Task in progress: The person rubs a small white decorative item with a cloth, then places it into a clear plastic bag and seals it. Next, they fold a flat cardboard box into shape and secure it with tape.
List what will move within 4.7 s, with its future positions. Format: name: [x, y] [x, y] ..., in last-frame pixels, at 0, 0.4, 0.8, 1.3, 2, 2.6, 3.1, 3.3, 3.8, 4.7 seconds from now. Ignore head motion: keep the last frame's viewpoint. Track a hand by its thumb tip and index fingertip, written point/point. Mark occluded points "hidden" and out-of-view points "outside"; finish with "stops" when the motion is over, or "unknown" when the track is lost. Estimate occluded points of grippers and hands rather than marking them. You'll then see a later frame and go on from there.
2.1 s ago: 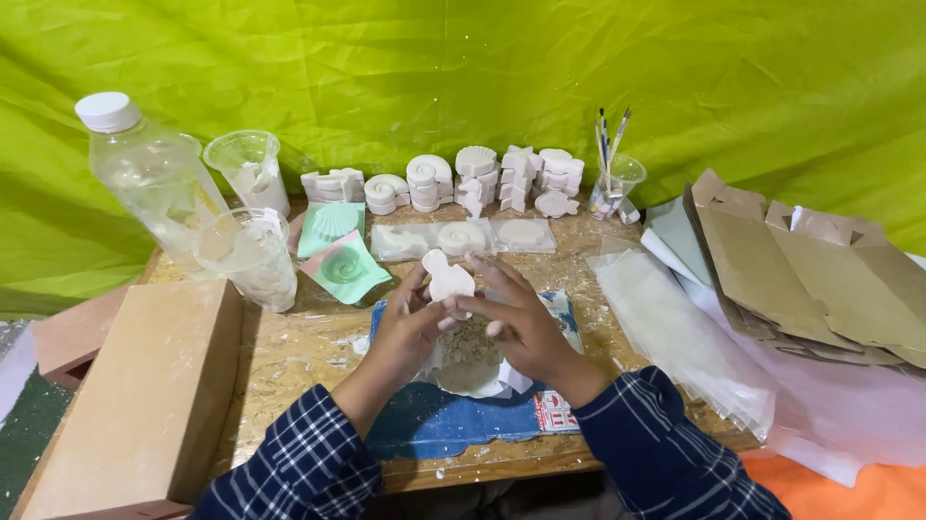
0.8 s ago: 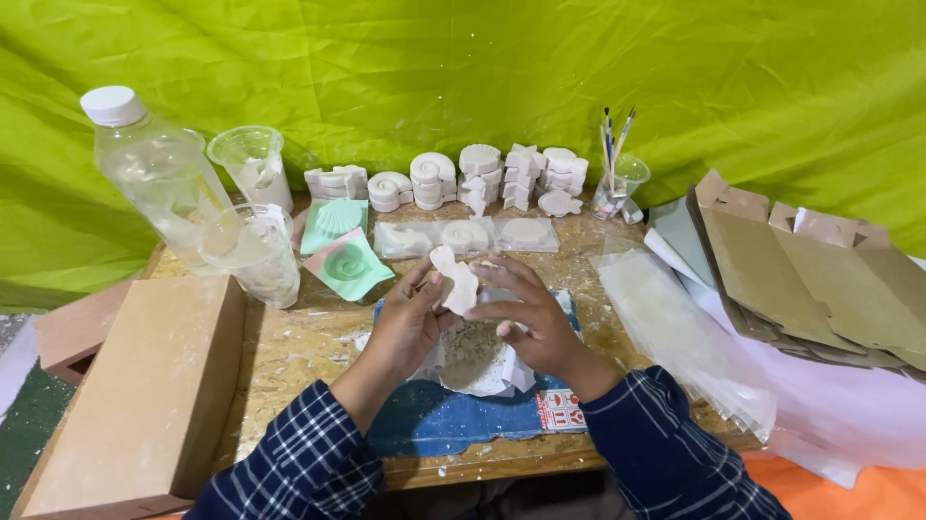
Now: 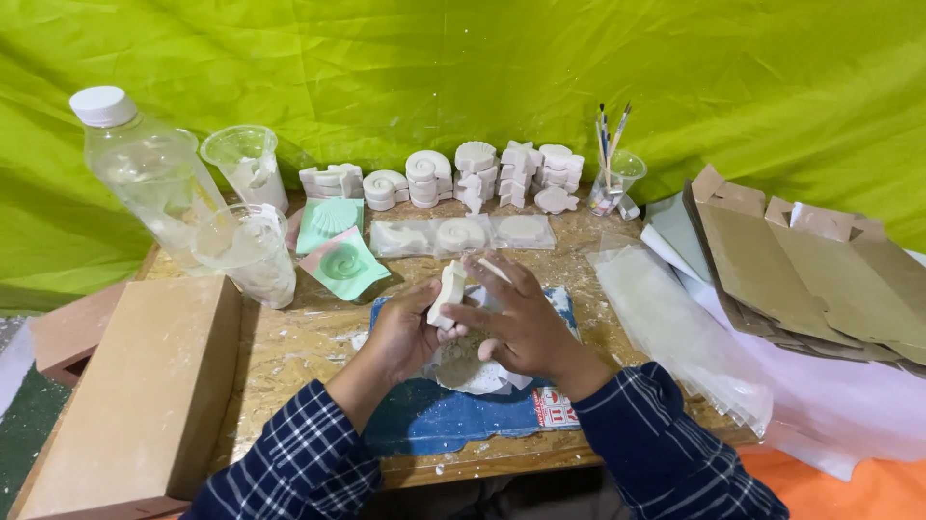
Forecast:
white plaster fish figurine: [449, 296] [449, 308] [445, 307] [449, 312] [452, 321] [484, 296] [468, 306] [470, 305] [470, 316] [463, 315]
left hand: [440, 281]/[460, 281] [445, 290]/[470, 280] [441, 288]/[469, 276] [444, 292]/[467, 282] [455, 297]/[476, 292] [492, 340]/[475, 280] [472, 315]/[466, 287] [481, 321]/[471, 289] [483, 326]/[469, 295] [471, 325]/[447, 254]
right hand: [482, 362]/[442, 302] [475, 349]/[448, 283] [467, 344]/[447, 280] [484, 343]/[465, 302] [471, 360]/[447, 301] [501, 298]/[497, 278] [503, 316]/[476, 254] [501, 335]/[462, 286] [492, 308]/[468, 273] [494, 343]/[456, 309]

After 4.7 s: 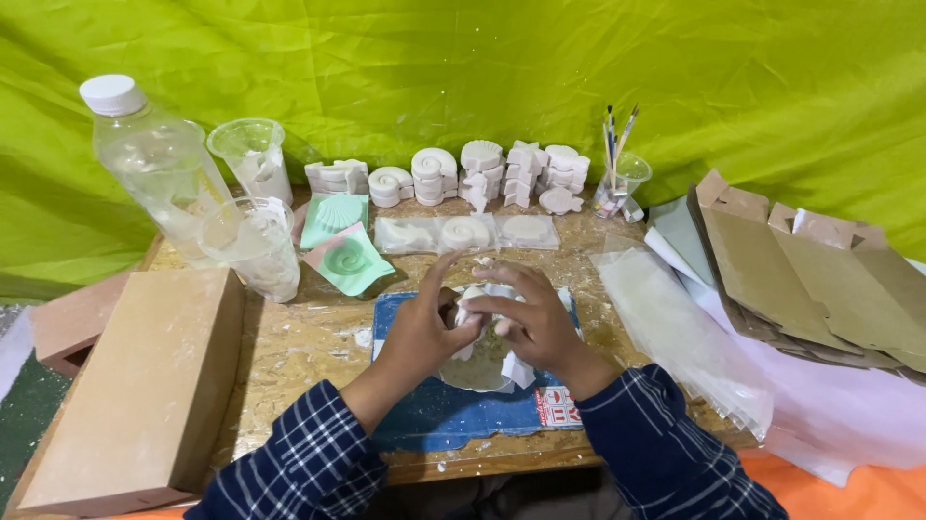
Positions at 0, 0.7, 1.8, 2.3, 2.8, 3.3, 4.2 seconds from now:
white plaster fish figurine: [470, 311] [444, 279] [428, 270] [446, 292] [461, 287] [537, 243] [527, 304]
clear plastic bag: hidden hidden [651, 340] [503, 347] [488, 395] [476, 367] [481, 391]
left hand: [478, 320]/[455, 249] [428, 270]/[429, 260] [427, 278]/[444, 263] [479, 307]/[476, 323] [483, 316]/[485, 309] [463, 298]/[447, 302] [483, 320]/[487, 297]
right hand: [502, 339]/[463, 304] [548, 267]/[518, 267] [628, 328]/[631, 314] [487, 355]/[478, 313] [470, 283]/[471, 256] [549, 244]/[552, 206] [541, 302]/[519, 255]

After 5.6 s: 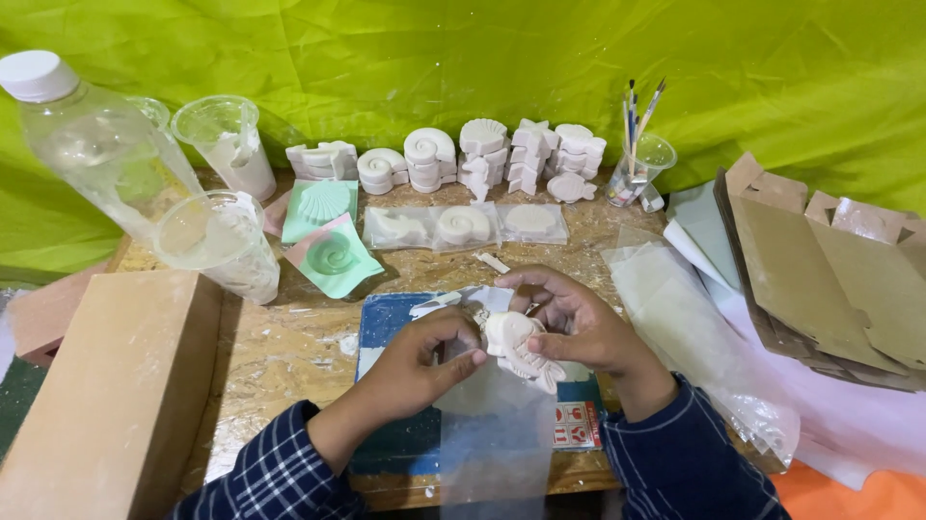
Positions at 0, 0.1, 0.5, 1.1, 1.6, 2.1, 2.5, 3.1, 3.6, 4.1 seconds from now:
white plaster fish figurine: [521, 348] [533, 336] [530, 344] [511, 296] [498, 329] [495, 336] [497, 356] [498, 376] [493, 332] [499, 337]
clear plastic bag: [495, 426] [497, 428] [469, 433] [488, 426] [473, 425] [466, 420] [480, 429] [498, 433] [485, 414] [494, 414]
left hand: [483, 357]/[480, 357] [470, 340]/[469, 346] [458, 335]/[457, 351] [483, 364]/[489, 367] [462, 327]/[466, 332] [453, 313]/[451, 322] [463, 317]/[456, 326] [460, 327]/[453, 341] [480, 330]/[474, 292] [447, 305]/[459, 312]
right hand: [533, 346]/[503, 283] [544, 332]/[520, 268] [540, 340]/[508, 280] [521, 297]/[520, 252] [499, 325]/[482, 293] [494, 328]/[483, 295] [489, 336]/[473, 320] [491, 352]/[476, 347] [489, 314]/[483, 300] [492, 320]/[485, 309]

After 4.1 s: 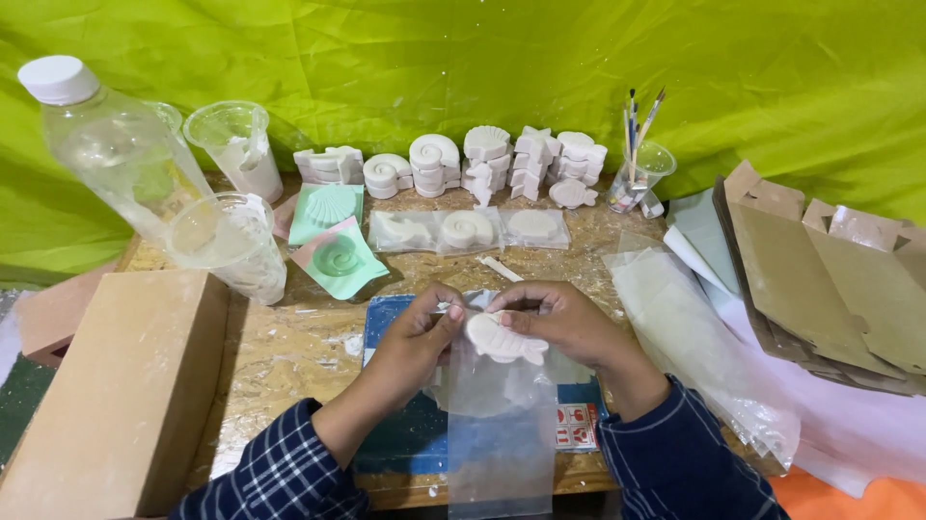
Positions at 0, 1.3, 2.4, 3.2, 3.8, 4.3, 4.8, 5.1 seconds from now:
white plaster fish figurine: [503, 338] [480, 346] [480, 326] [486, 325] [490, 326] [507, 348] [500, 378] [502, 374]
clear plastic bag: [499, 413] [455, 407] [481, 396] [478, 384] [494, 365] [507, 365] [500, 360] [501, 356]
left hand: [452, 306]/[464, 313] [437, 298]/[445, 300] [488, 371]/[454, 276] [477, 374]/[443, 259] [497, 380]/[479, 277] [502, 408]/[508, 329] [497, 407]/[509, 356] [498, 391]/[503, 357]
right hand: [497, 321]/[490, 310] [493, 326]/[487, 320] [482, 289]/[482, 300] [494, 287]/[491, 287] [493, 281]/[496, 285] [500, 262]/[501, 265] [501, 251]/[500, 253] [492, 244]/[491, 242]

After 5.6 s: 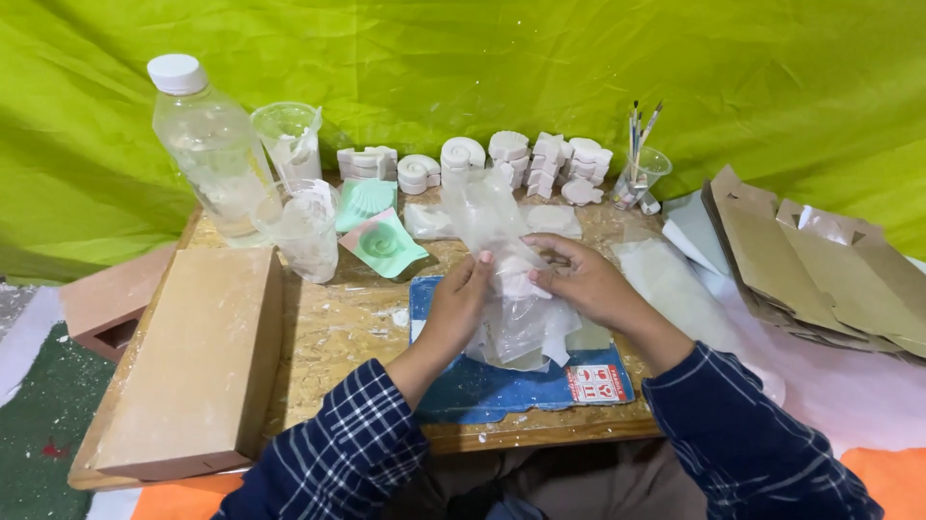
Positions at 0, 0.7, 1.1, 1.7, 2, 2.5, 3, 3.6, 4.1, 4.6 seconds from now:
white plaster fish figurine: [518, 274] [517, 286] [531, 260] [522, 275] [523, 275] [528, 268] [530, 264] [526, 319] [519, 309] [542, 299]
clear plastic bag: [506, 272] [515, 277] [535, 249] [527, 261] [523, 267] [531, 258] [528, 257] [523, 295] [520, 273] [536, 255]
left hand: [493, 249]/[503, 273] [490, 240]/[504, 253] [505, 267]/[499, 275] [496, 270]/[487, 276] [492, 263]/[486, 273] [508, 274]/[492, 263] [493, 248]/[497, 244] [500, 273]/[505, 274] [508, 255]/[500, 242] [551, 297]/[536, 273]
right hand: [533, 274]/[525, 236] [530, 280]/[512, 264] [550, 258]/[550, 217] [544, 269]/[534, 242] [539, 272]/[528, 248] [546, 264]/[544, 234] [541, 266]/[535, 240] [519, 298]/[503, 296] [528, 294]/[510, 277] [554, 262]/[540, 256]

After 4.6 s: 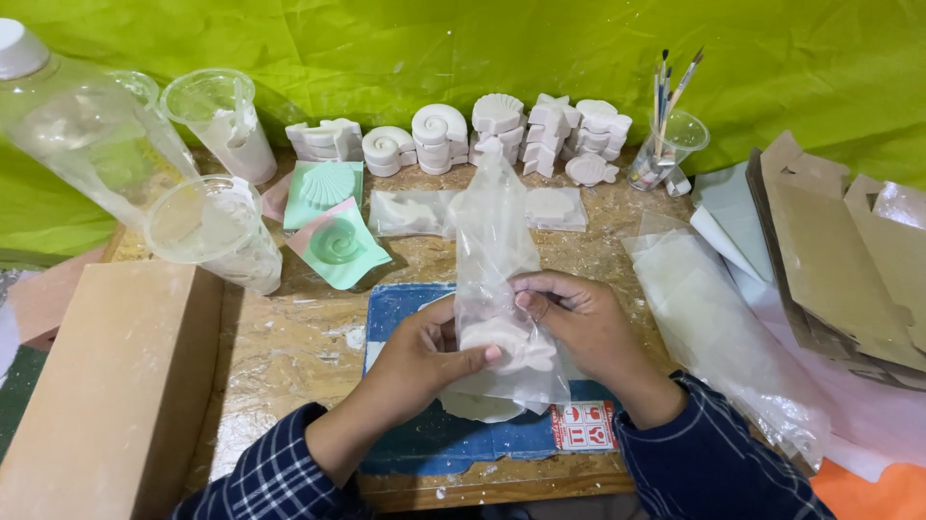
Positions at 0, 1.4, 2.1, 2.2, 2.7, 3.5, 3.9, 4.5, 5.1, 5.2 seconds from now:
white plaster fish figurine: [506, 347] [483, 353] [478, 354] [470, 365] [460, 343] [458, 339] [462, 333] [493, 259] stops
clear plastic bag: [502, 286] [480, 310] [498, 302] [493, 311] [475, 297] [473, 272] [484, 247] [495, 214] [493, 234] [498, 227]
left hand: [514, 353]/[504, 306] [470, 298]/[487, 312] [464, 323]/[434, 345] [460, 320]/[443, 328] [451, 312]/[441, 305] [433, 291]/[436, 276] [426, 251]/[433, 245] [467, 225]/[465, 223] [476, 235]/[474, 231] [498, 280]/[484, 231]
right hand: [526, 295]/[510, 284] [505, 304]/[495, 313] [582, 304]/[591, 218] [547, 316]/[549, 255] [523, 297]/[529, 265] [537, 233]/[557, 233] [543, 174]/[664, 62] [524, 224]/[514, 216] [517, 240]/[513, 228] [522, 234]/[520, 225]

